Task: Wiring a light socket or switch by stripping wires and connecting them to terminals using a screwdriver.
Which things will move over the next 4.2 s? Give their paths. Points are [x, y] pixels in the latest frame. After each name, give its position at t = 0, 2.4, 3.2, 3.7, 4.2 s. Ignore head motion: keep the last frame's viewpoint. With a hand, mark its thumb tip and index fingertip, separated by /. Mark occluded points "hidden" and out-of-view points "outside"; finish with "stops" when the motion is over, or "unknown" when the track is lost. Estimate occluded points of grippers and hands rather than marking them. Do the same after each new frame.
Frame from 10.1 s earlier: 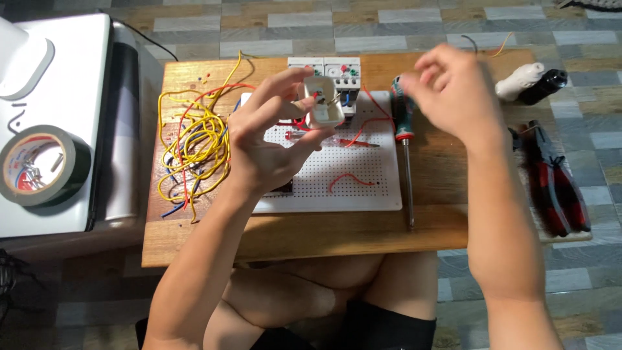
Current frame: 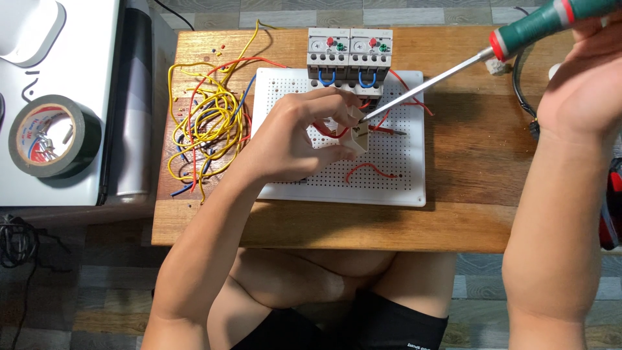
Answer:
right hand: outside outside/[608, 14] outside outside outside

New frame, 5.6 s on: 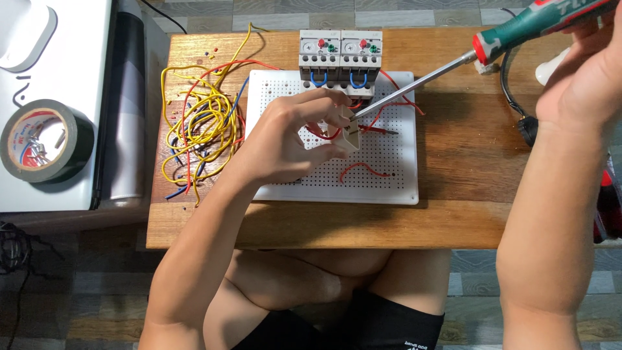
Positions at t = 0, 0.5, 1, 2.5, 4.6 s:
white socket box with red wire: [346, 136] [345, 134] [346, 134] [338, 119] [341, 117]
large screwdriver with green and red handle: [474, 54] [476, 51] [477, 53] hidden [493, 63]
left hand: [344, 149]/[344, 135] [340, 148]/[343, 137] [348, 148]/[345, 137] [341, 144]/[347, 97] [344, 143]/[349, 93]
right hand: outside/[603, 4] [620, 6]/[586, 8] outside/[605, 19] unknown

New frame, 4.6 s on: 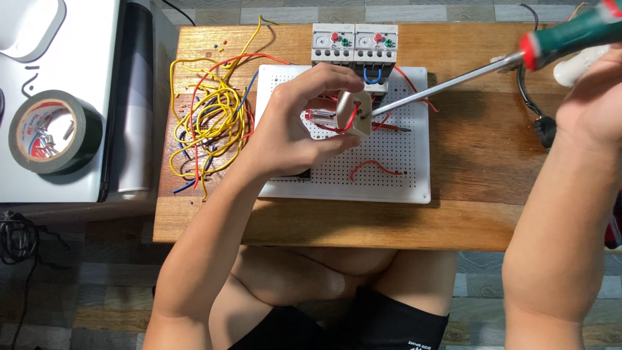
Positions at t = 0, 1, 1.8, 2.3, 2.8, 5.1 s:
white socket box with red wire: [354, 114] [356, 114] [353, 105] [334, 82] [331, 75] [331, 87]
large screwdriver with green and red handle: [510, 60] [512, 55] [515, 45] [506, 36] [499, 28] [491, 41]
left hand: [357, 140]/[363, 89] [355, 140]/[365, 89] [360, 128]/[359, 75] [345, 103]/[338, 56] [335, 95]/[329, 51] [312, 66]/[349, 60]
right hand: outside outside/[604, 34] outside/[612, 37] unknown

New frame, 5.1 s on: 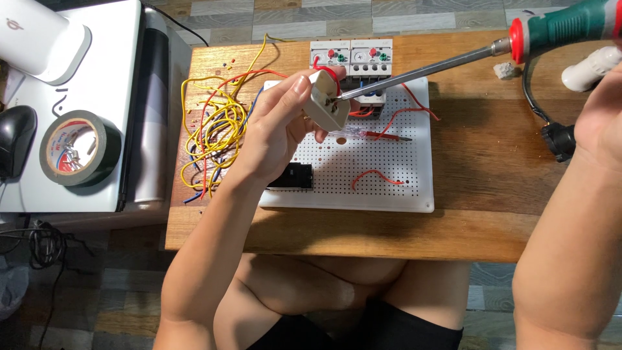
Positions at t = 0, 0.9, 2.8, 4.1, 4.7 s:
white socket box with red wire: [327, 101] [329, 103] [331, 105] [321, 99] [312, 104]
large screwdriver with green and red handle: [496, 48] [495, 54] [496, 61] [500, 114] [448, 133]
left hand: [306, 83]/[345, 75] [311, 82]/[343, 96] [314, 85]/[346, 93] [303, 82]/[338, 79] [294, 85]/[325, 94]
right hand: outside/[611, 49] outside/[591, 68] outside [544, 9]/outside [432, 70]/[447, 54]

